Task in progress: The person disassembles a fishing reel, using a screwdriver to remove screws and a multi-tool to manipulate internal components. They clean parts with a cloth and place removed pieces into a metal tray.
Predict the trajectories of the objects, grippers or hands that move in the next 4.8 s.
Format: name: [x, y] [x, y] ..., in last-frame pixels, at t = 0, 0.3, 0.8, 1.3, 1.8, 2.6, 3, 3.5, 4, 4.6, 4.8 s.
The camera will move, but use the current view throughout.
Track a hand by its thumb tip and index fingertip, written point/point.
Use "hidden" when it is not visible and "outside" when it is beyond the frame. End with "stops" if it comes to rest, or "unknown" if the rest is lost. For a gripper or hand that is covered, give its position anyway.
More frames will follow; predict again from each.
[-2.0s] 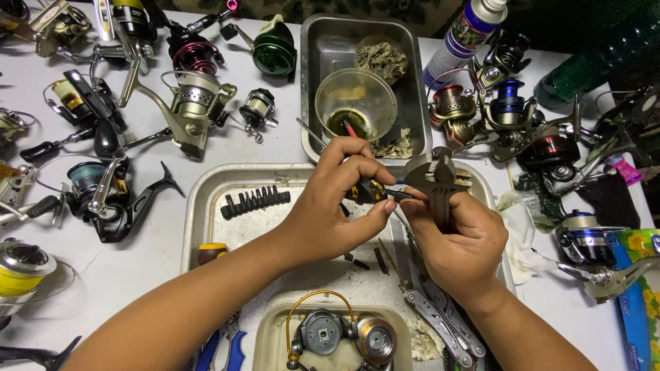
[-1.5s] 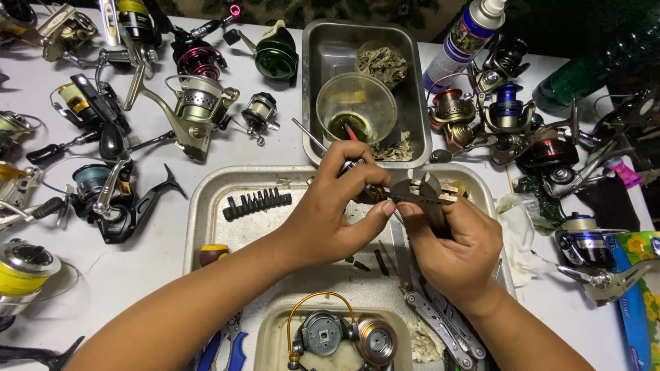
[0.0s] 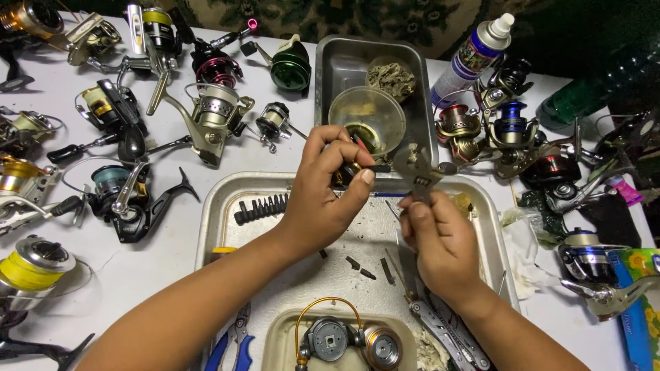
black and gold reel body with shaft: [345, 172] [342, 169] [355, 181] [369, 195] [368, 195] [368, 203] stops
silver adjustable wrench: [420, 190] [422, 189] [461, 179] [455, 193] [448, 195] [454, 200] [449, 205] [448, 207] [446, 211] [448, 212] [463, 203]
dark screwdriver bit: hidden hidden [386, 180] [402, 198] [401, 198] [408, 202] [406, 207] [406, 209] [404, 210] [406, 211] [418, 205]
left hand: [370, 174]/[369, 166] [365, 172]/[367, 163] [376, 184]/[377, 175] [394, 210]/[394, 188] [394, 208]/[393, 190] [392, 219]/[392, 196] [389, 224]/[389, 199] [388, 225]/[388, 201] [387, 224]/[388, 200] [388, 228]/[388, 204] [387, 220]/[388, 196]
right hand: [425, 204]/[407, 209] [426, 207]/[410, 209] [422, 207]/[423, 181] [420, 210]/[420, 196] [415, 208]/[416, 197] [425, 214]/[427, 202] [423, 225]/[426, 205] [421, 225]/[424, 207] [420, 227]/[423, 208] [423, 225]/[425, 209] [440, 221]/[438, 216]

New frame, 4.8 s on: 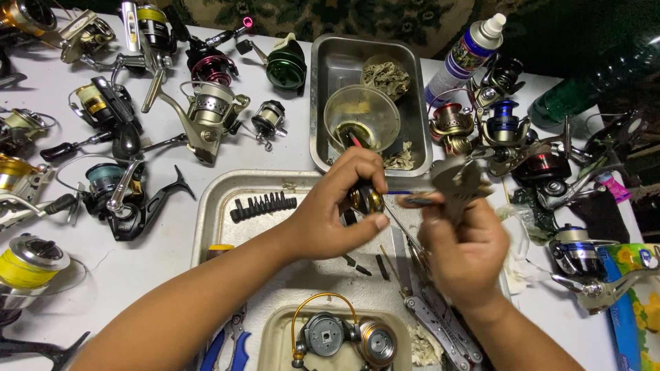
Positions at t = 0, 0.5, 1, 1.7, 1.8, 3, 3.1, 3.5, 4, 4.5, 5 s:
black and gold reel body with shaft: [362, 198] [333, 160] [345, 175] [352, 183] [353, 184] [336, 174] [336, 174] [339, 169] [327, 164] [329, 191] [344, 209]
silver adjustable wrench: [456, 198] [399, 246] [393, 248] [388, 260] [388, 261] [420, 228] [416, 230] [402, 235] [388, 232] stops
dark screwdriver bit: [412, 200] hidden hidden hidden hidden [381, 260] stops
short dark screwdriver bit: [363, 270] [363, 270] [363, 270] [363, 270] [363, 270] [363, 270] [363, 270] [363, 270] [363, 270] [367, 266] [374, 193]
left hand: [381, 215]/[383, 191] [362, 171]/[347, 146] [376, 185]/[364, 162] [387, 199]/[372, 168] [387, 200]/[371, 168] [358, 184]/[351, 152] [358, 184]/[350, 151] [368, 177]/[350, 144] [362, 173]/[340, 142] [359, 201]/[344, 174] [373, 225]/[362, 195]
right hand: [434, 215]/[432, 211] [407, 259]/[405, 257] [400, 262]/[399, 261] [395, 263]/[392, 258] [395, 262]/[392, 254] [424, 227]/[426, 216] [418, 230]/[421, 218] [407, 237]/[409, 223] [383, 260]/[382, 249] [371, 267]/[378, 265] [390, 211]/[391, 192]

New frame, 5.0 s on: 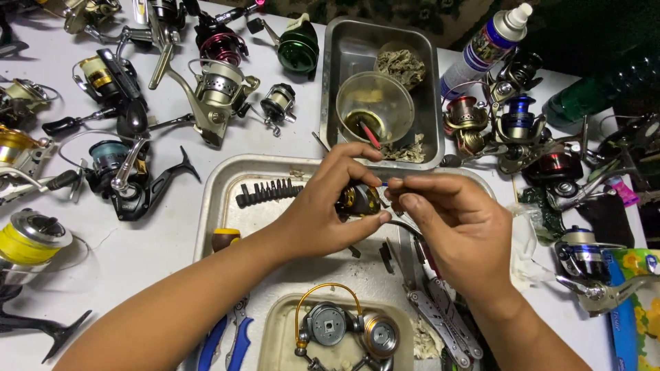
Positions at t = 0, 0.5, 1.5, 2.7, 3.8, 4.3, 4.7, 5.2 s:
dark screwdriver bit: [386, 253] [386, 253] [386, 253] [386, 253] [385, 249] [415, 228] [401, 215] [389, 214]
short dark screwdriver bit: [388, 184] [387, 202] [384, 209] hidden hidden [381, 239] stops
left hand: [386, 217]/[377, 185] [387, 217]/[378, 186] [378, 220]/[372, 179] [365, 229]/[372, 177] [368, 215]/[371, 177] [374, 213]/[379, 184] [379, 224]/[382, 197] [379, 222]/[379, 193]
right hand: [405, 204]/[406, 185] [395, 213]/[398, 196] [395, 220]/[396, 207] [422, 218]/[423, 193] [393, 260]/[380, 239] [420, 238]/[419, 222] [411, 218]/[413, 200] [396, 227]/[401, 214]

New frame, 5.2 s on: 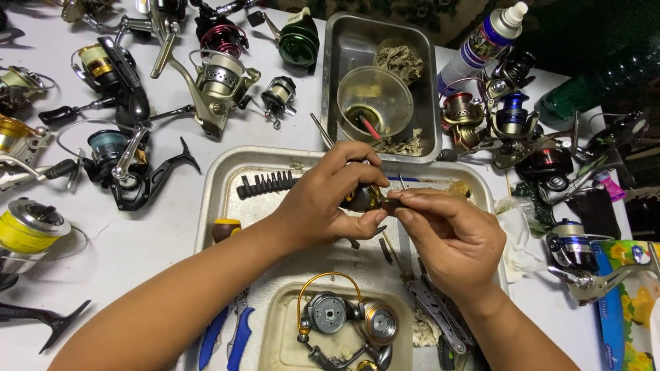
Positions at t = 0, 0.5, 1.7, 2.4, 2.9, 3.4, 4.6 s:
black and gold reel body with shaft: [362, 196] [365, 199] [370, 197] [370, 200] [370, 201] [361, 187] [355, 172]
dark screwdriver bit: [391, 203] [393, 205] [393, 203] hidden hidden [392, 203] [390, 189]
left hand: [381, 211]/[382, 182] [385, 214]/[384, 183] [390, 212]/[388, 183] [387, 216]/[387, 189] [385, 217]/[386, 190] [391, 204]/[392, 191] [381, 191]/[380, 184]
right hand: [399, 215]/[403, 202] [399, 218]/[403, 209] [400, 214]/[405, 207] [401, 216]/[402, 209] [399, 216]/[397, 212] [401, 211]/[400, 194] [421, 258]/[410, 231]

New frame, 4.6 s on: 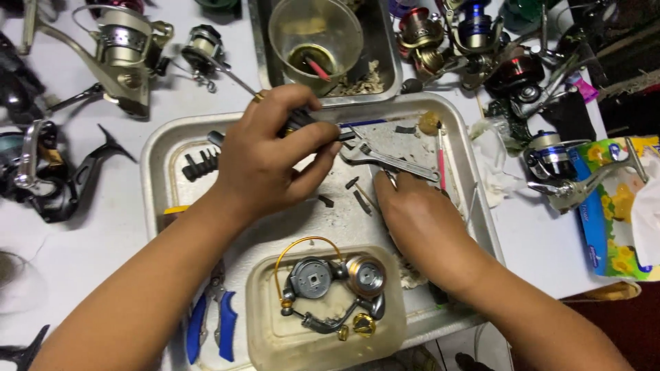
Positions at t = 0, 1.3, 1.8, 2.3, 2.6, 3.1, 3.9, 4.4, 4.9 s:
black and gold reel body with shaft: [300, 124] [288, 117] [325, 153] [352, 186] [356, 187] [363, 190] [330, 173] [319, 176] [322, 177]
silver folding multi-tool: hidden [414, 260] [413, 251] [416, 236] [415, 234] [416, 240] [482, 266] [417, 270] [414, 269]
dark screwdriver bit: [345, 135] [335, 128] [359, 175] [385, 213] [387, 216] [388, 225] [363, 212] [347, 203] [345, 202]
left hand: [335, 140]/[332, 131] [326, 133]/[325, 126] [344, 176]/[343, 170] [365, 206]/[371, 200] [365, 208]/[376, 199] [374, 223]/[377, 209] [368, 212]/[366, 158] [360, 232]/[332, 183] [363, 226]/[337, 180]
right hand: [399, 203]/[382, 177] [382, 189]/[372, 188] [394, 217]/[382, 191] [391, 230]/[388, 204] [389, 233]/[389, 206] [389, 242]/[391, 212] [468, 293]/[468, 218] [428, 282]/[390, 231] [416, 287]/[387, 231]

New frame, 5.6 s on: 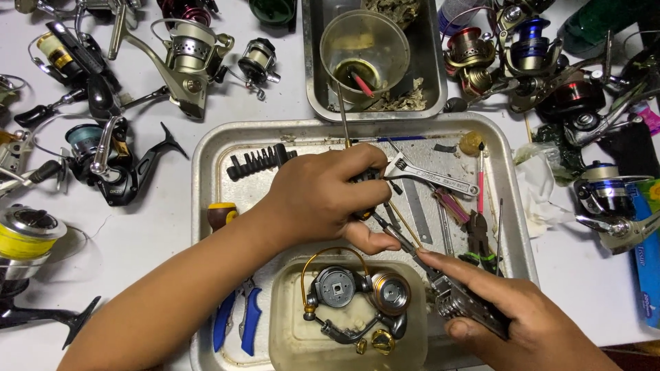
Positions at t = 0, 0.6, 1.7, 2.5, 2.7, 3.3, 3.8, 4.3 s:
black and gold reel body with shaft: [363, 189] [361, 187] [356, 187] [356, 185] [357, 185] [368, 251] [382, 348] outside
silver folding multi-tool: [456, 295] [451, 284] [451, 280] [454, 281] [454, 278] [485, 287] [493, 327] outside
dark screwdriver bit: [378, 220] [377, 216] [369, 220] [373, 221] [372, 219] [454, 188] [500, 198] [418, 308]
left hand: [398, 244]/[369, 197] [392, 237]/[364, 198] [390, 232]/[358, 199] [394, 229]/[359, 198] [396, 231]/[362, 197] [389, 277]/[416, 240] outside outside/[396, 346]
right hand: [442, 314]/[414, 251] [445, 296]/[416, 247] [441, 305]/[405, 240] [443, 305]/[407, 243] [450, 295]/[413, 243] [443, 322]/[449, 265] [431, 355]/[456, 292] outside/[411, 363]

